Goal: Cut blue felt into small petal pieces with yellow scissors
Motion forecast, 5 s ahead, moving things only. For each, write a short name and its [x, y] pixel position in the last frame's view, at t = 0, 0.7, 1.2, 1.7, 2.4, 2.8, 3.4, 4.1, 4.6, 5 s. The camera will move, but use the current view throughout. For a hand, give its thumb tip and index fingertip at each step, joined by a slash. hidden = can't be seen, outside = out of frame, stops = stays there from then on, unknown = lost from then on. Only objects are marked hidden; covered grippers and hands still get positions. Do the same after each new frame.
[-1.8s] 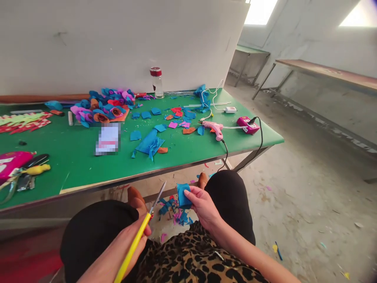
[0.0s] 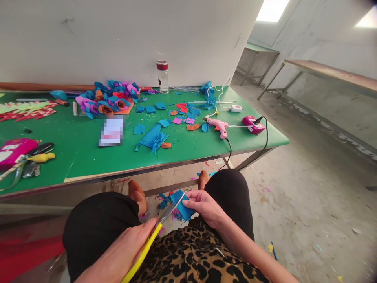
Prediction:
scissors with yellow and red handles: [158, 227] [160, 229] [149, 216] [167, 191] [170, 195] [159, 188] [162, 193] [160, 192] [166, 216] [155, 196]
small blue felt piece: [183, 204] [184, 211] [186, 205] [179, 194] [172, 204] [175, 182] [177, 194] [176, 197] [191, 181] [183, 185]
left hand: [155, 237]/[163, 233] [155, 241]/[165, 229] [157, 222]/[160, 214] [178, 196]/[171, 181] [167, 200]/[171, 186] [173, 190]/[164, 179] [172, 200]/[171, 186] [171, 197]/[167, 184] [162, 225]/[167, 205] [167, 200]/[161, 186]
right hand: [182, 202]/[179, 203] [181, 210]/[177, 208] [184, 199]/[184, 199] [182, 191]/[180, 190] [171, 206]/[175, 203] [179, 185]/[182, 188] [176, 192]/[175, 197] [176, 192]/[177, 197] [193, 177]/[192, 179] [184, 182]/[184, 184]

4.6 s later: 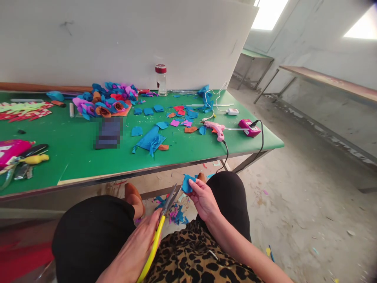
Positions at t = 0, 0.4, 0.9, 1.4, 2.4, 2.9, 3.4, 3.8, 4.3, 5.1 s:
scissors with yellow and red handles: [162, 219] [152, 199] [160, 194] [158, 192] [167, 217] [170, 215] [171, 214] [171, 215] [171, 215] [165, 218]
small blue felt piece: [188, 184] [180, 188] [171, 198] [171, 201] [186, 185] [189, 183] [187, 185] [187, 186] [187, 186] [182, 192]
left hand: [159, 230]/[163, 208] [164, 203]/[158, 189] [165, 198]/[159, 182] [165, 197]/[160, 183] [163, 229]/[171, 206] [166, 227]/[174, 204] [167, 224]/[174, 203] [167, 224]/[174, 207] [169, 225]/[172, 214] [161, 231]/[168, 219]
right hand: [190, 180]/[189, 182] [181, 185]/[181, 187] [169, 201]/[172, 203] [169, 201]/[171, 204] [188, 181]/[191, 185] [190, 181]/[193, 183] [188, 182]/[191, 185] [188, 182]/[192, 185] [189, 182]/[192, 185] [182, 193]/[184, 195]

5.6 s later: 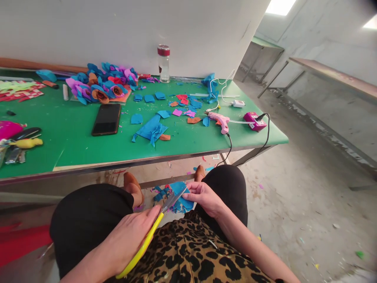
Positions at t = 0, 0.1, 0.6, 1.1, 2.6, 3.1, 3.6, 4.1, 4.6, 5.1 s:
scissors with yellow and red handles: [160, 217] [160, 218] [160, 219] [159, 221] [157, 179] [162, 181] [162, 210] [167, 207] stops
small blue felt piece: [182, 195] [182, 195] [181, 197] [181, 198] [174, 188] [174, 196] [188, 181] stops
left hand: [148, 228]/[162, 210] [147, 230]/[162, 212] [145, 231]/[162, 215] [147, 230]/[161, 218] [170, 188]/[167, 172] [165, 191]/[170, 179] [156, 217]/[166, 196] [158, 218]/[169, 194] [164, 216]/[172, 193] [160, 216]/[170, 199]
right hand: [184, 196]/[182, 194] [184, 196]/[182, 195] [183, 199]/[183, 196] [183, 199]/[184, 197] [181, 186]/[181, 184] [172, 193]/[174, 193] [189, 176]/[191, 181] [188, 179]/[190, 182] stops

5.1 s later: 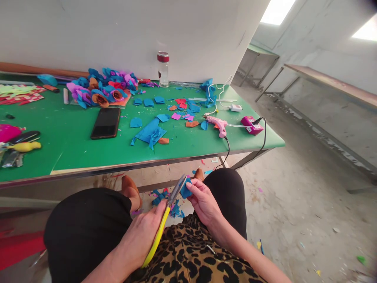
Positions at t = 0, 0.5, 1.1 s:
scissors with yellow and red handles: [167, 211] [156, 215] [161, 218]
small blue felt piece: [186, 187] [185, 192] [183, 195]
left hand: [159, 221]/[169, 203] [150, 223]/[161, 206] [150, 229]/[163, 208]
right hand: [187, 184]/[189, 187] [186, 188]/[188, 191] [184, 191]/[186, 194]

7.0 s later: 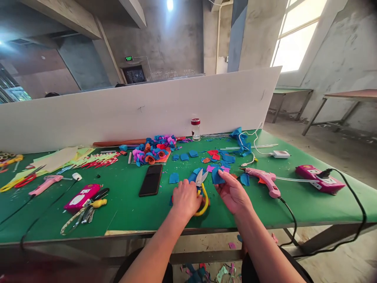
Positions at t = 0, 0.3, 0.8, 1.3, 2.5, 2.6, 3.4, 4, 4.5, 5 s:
small blue felt piece: [217, 175] [215, 176] [214, 177] [216, 177] [208, 181] stops
left hand: [199, 195]/[194, 188] [166, 171]/[152, 163] [162, 173]/[151, 168] [177, 173]/[169, 161] [180, 190]/[187, 184] [189, 194]/[196, 189] [195, 201]/[199, 201] [190, 193]/[189, 202] [185, 190]/[185, 200] [186, 191]/[184, 200]
right hand: [218, 171]/[220, 172] [216, 171]/[217, 173] [215, 171]/[215, 174] [217, 172]/[218, 174] [208, 176]/[210, 178] [209, 176]/[211, 177] [212, 175]/[215, 176] [211, 176]/[213, 177] stops

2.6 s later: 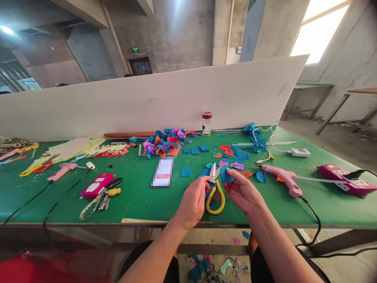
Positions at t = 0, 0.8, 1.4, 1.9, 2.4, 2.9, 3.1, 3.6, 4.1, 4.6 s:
left hand: [206, 186]/[212, 181] [214, 193]/[216, 194] [208, 184]/[206, 194] [202, 182]/[201, 192] [203, 182]/[200, 192] [207, 185]/[204, 192] [205, 183]/[201, 193] [201, 180]/[199, 185] [198, 178]/[202, 179] [202, 181]/[201, 183]

